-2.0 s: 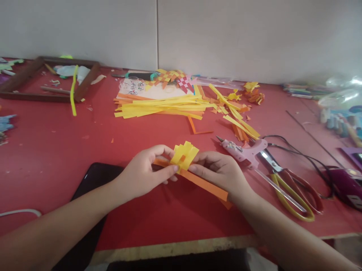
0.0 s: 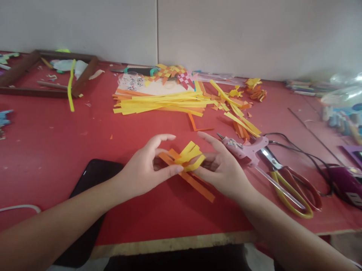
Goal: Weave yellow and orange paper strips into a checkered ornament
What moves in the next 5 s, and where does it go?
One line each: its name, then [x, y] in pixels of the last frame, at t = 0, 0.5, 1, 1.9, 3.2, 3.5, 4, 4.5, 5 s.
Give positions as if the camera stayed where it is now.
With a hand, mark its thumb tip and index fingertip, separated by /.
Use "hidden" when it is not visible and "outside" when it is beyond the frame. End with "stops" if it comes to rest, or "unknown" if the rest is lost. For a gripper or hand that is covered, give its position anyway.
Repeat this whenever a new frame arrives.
woven yellow and orange paper strips: [186, 162] [186, 159] [186, 164] [183, 169] [185, 166] [183, 169] [182, 172] stops
left hand: [184, 166]/[174, 140] [182, 156]/[169, 136] [186, 165]/[175, 139] [186, 170]/[177, 148] [180, 160]/[179, 156] [174, 169]/[170, 170] [171, 169]/[175, 167] [171, 172]/[178, 165] [173, 172]/[176, 172]
right hand: [187, 166]/[196, 134] [185, 164]/[194, 133] [184, 168]/[192, 137] [185, 165]/[189, 166] [192, 155]/[202, 154] [192, 156]/[200, 147] [182, 175]/[186, 161] [182, 181]/[183, 159] [183, 180]/[181, 159]

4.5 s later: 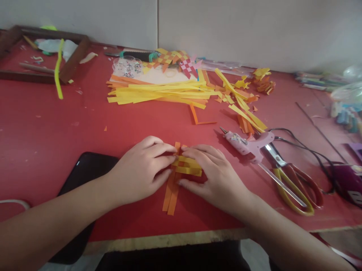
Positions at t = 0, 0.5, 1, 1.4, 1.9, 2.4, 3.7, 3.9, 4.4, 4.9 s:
left hand: [170, 167]/[177, 160] [171, 168]/[175, 167] [174, 168]/[175, 168] [173, 168]/[175, 166] [174, 169]/[176, 166] [173, 169]/[175, 167] [171, 165]/[172, 163] [171, 167]/[170, 164] [171, 166]/[173, 163] [172, 171]/[173, 160]
right hand: [181, 177]/[182, 154] [182, 175]/[181, 154] [183, 174]/[182, 154] [182, 174]/[181, 160] [182, 171]/[180, 165] [186, 162]/[190, 162] [180, 173]/[178, 163] [184, 168]/[184, 163] [180, 173]/[188, 161] [177, 188]/[176, 172]

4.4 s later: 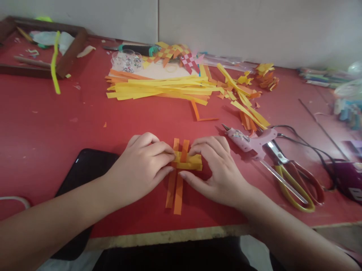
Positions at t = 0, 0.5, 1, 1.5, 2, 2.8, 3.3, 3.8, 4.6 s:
left hand: [172, 163]/[175, 160] [174, 168]/[175, 157] [174, 162]/[173, 166] [176, 163]/[176, 165] [176, 163]/[178, 165] [174, 165]/[178, 164] [178, 167]/[179, 165] [176, 171]/[178, 164] [177, 173]/[181, 166]
right hand: [182, 170]/[190, 158] [179, 185]/[177, 169] [187, 162]/[183, 160] [181, 165]/[181, 157] [181, 164]/[181, 159] [182, 165]/[181, 158] [189, 168]/[186, 173] [194, 174]/[183, 174] [191, 165]/[183, 167]

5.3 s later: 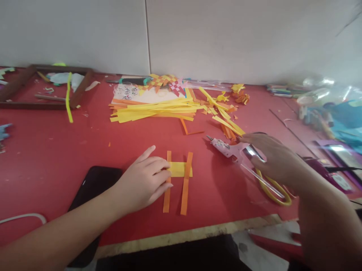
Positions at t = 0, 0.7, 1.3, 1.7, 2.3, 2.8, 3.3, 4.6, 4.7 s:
pink hot glue gun: [232, 150] [221, 165] [203, 167] [199, 163] [221, 138] [222, 142] stops
right hand: [249, 155]/[237, 142] [222, 167]/[216, 164] [206, 167]/[215, 171] [209, 165]/[217, 165] [229, 141]/[217, 131] [195, 164]/[197, 155] [185, 173]/[186, 160] [182, 174]/[177, 174] [182, 174]/[178, 170]

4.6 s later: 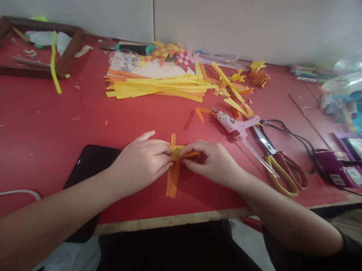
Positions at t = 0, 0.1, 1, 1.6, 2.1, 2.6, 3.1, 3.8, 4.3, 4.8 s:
left hand: [172, 159]/[169, 163] [171, 158]/[169, 163] [169, 158]/[169, 162] [168, 159]/[167, 165] [170, 161]/[166, 166] [173, 167]/[169, 165] [173, 167]/[171, 164] [170, 163]/[169, 163] stops
right hand: [186, 159]/[181, 158] [187, 159]/[182, 154] [187, 158]/[181, 143] [185, 158]/[181, 143] [186, 157]/[183, 130] [182, 148]/[186, 126] [182, 149]/[185, 128] [181, 161]/[176, 153] [178, 164]/[175, 154] [178, 164]/[175, 155]

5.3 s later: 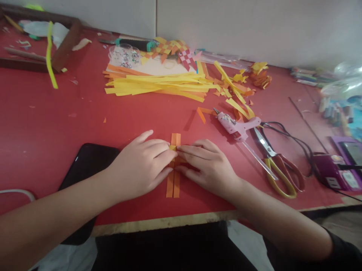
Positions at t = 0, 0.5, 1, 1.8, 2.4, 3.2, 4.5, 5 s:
left hand: [170, 163]/[171, 158] [171, 164]/[170, 162] [171, 164]/[171, 161] [171, 163]/[171, 161] [170, 164]/[170, 162] [170, 164]/[171, 162] [168, 155]/[171, 150] [171, 158]/[175, 158]
right hand: [179, 165]/[176, 156] [180, 164]/[177, 158] [180, 164]/[176, 158] [180, 165]/[178, 159] [182, 162]/[175, 156] [180, 163]/[177, 158] [186, 158]/[185, 159] [188, 151]/[189, 131]

